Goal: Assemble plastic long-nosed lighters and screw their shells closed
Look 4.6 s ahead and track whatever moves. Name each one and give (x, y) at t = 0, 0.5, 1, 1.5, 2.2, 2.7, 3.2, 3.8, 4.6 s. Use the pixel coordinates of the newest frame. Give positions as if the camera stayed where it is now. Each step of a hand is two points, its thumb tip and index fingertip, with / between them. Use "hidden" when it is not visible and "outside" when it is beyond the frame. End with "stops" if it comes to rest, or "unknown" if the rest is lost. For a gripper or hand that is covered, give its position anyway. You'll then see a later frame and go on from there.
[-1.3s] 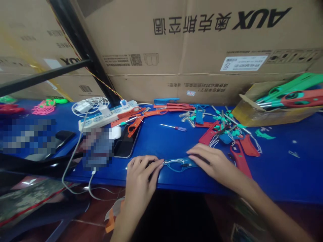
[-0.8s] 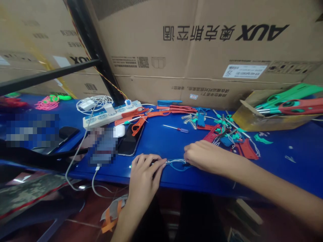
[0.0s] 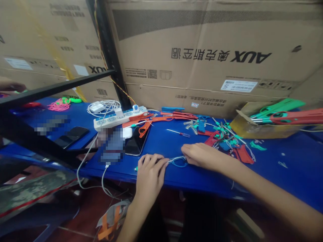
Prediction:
blue long-nosed lighter with open shell and green tip: (176, 160) (176, 160) (178, 158) (178, 159) (180, 157) (182, 159) stops
left hand: (166, 163)/(170, 161) (167, 162)/(170, 159) (166, 162)/(171, 159) (167, 162)/(171, 159) (169, 163)/(171, 156) (177, 155)/(178, 156) (180, 155)/(179, 156) (184, 154)/(182, 156) (183, 153)/(183, 156)
right hand: (187, 155)/(187, 157) (177, 154)/(174, 155) (187, 155)/(185, 156) (181, 153)/(180, 155) (191, 153)/(187, 148) (190, 166)/(184, 157) stops

